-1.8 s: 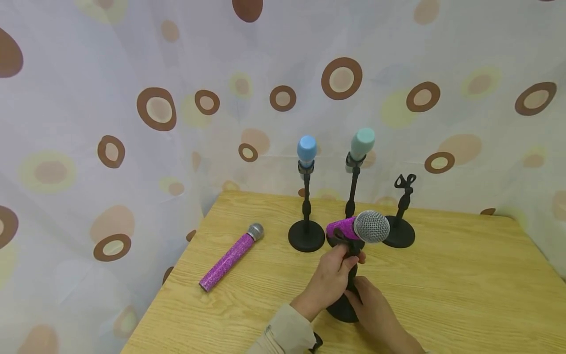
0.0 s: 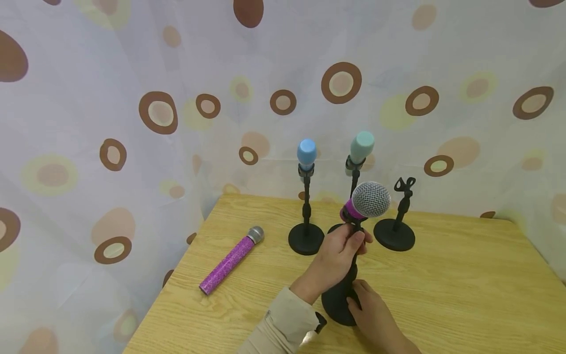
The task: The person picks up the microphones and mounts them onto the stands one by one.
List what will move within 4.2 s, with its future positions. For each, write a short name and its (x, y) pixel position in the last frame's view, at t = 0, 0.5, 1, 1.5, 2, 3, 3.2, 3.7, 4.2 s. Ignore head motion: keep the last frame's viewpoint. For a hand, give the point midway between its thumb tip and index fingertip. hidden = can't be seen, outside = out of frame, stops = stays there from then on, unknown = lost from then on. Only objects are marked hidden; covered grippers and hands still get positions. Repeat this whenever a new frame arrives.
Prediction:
left hand: (370, 235) (370, 233) (369, 233) (369, 234) (370, 234) (369, 235) (369, 236) (367, 259) (366, 267)
right hand: (352, 286) (348, 271) (351, 268) (358, 262) (358, 263) (354, 264) (353, 265) (354, 269) (350, 284)

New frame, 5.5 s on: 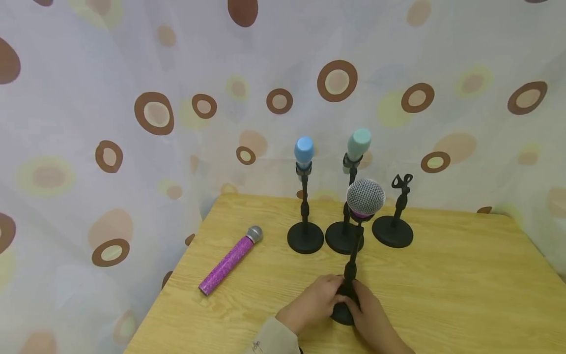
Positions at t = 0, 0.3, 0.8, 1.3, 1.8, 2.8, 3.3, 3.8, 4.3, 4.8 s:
purple glitter microphone: (363, 202) (364, 201) (365, 200) (387, 195) (406, 191) (451, 187) (469, 184) (481, 179) stops
black microphone stand: (351, 268) (351, 269) (350, 268) (368, 264) (383, 261) (419, 257) (435, 254) (445, 250) stops
left hand: (352, 284) (347, 298) (346, 296) (360, 290) (374, 289) (404, 289) (417, 285) (423, 277) (422, 276) (387, 243)
right hand: (349, 283) (350, 292) (348, 295) (362, 290) (377, 286) (409, 284) (422, 277) (430, 274) (433, 279) (398, 245)

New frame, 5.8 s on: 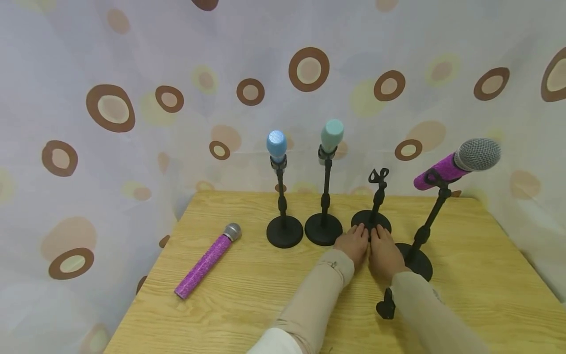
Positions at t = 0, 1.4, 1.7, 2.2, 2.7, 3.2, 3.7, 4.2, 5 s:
black microphone stand: (376, 206) (369, 221) (366, 225) (360, 234) (355, 246) (343, 257) (337, 263) (323, 271) (322, 272)
left hand: (370, 236) (364, 248) (363, 248) (359, 251) (356, 258) (347, 266) (338, 272) (330, 281) (331, 286)
right hand: (374, 237) (370, 248) (369, 251) (364, 257) (362, 267) (353, 278) (345, 285) (336, 293) (335, 278)

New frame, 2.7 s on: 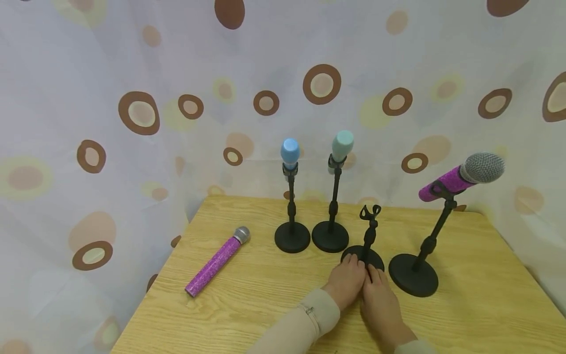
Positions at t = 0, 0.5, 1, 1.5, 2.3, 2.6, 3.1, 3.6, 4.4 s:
black microphone stand: (368, 244) (357, 252) (350, 257) (340, 264) stops
left hand: (362, 265) (353, 273) (344, 278) (336, 286) (337, 291) (337, 290) (301, 268) (251, 243) (240, 256)
right hand: (368, 274) (359, 284) (351, 291) (342, 298) (341, 284) stops

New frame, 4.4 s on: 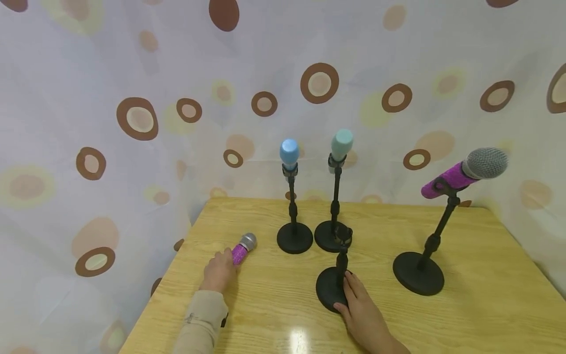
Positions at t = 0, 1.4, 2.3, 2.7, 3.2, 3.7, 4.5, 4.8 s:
purple glitter microphone: (229, 263) (272, 250) (306, 228) (315, 221) (330, 214) (345, 219) stops
left hand: (243, 258) (283, 242) (314, 224) (324, 218) (338, 211) (352, 216) (346, 221) (347, 221)

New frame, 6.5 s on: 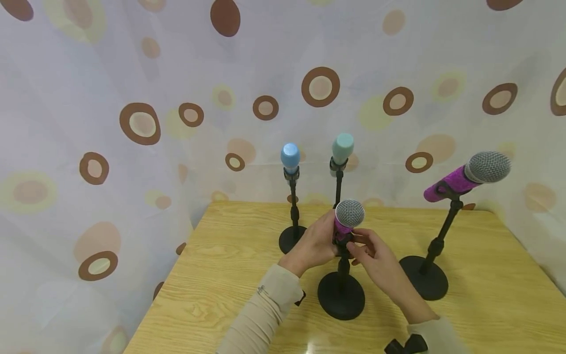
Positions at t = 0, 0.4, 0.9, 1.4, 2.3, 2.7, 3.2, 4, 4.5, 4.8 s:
left hand: (347, 230) (350, 230) (354, 233) (352, 235) (350, 235) (347, 255) (356, 256) stops
right hand: (354, 235) (353, 236) (352, 232) (353, 242) (347, 280) stops

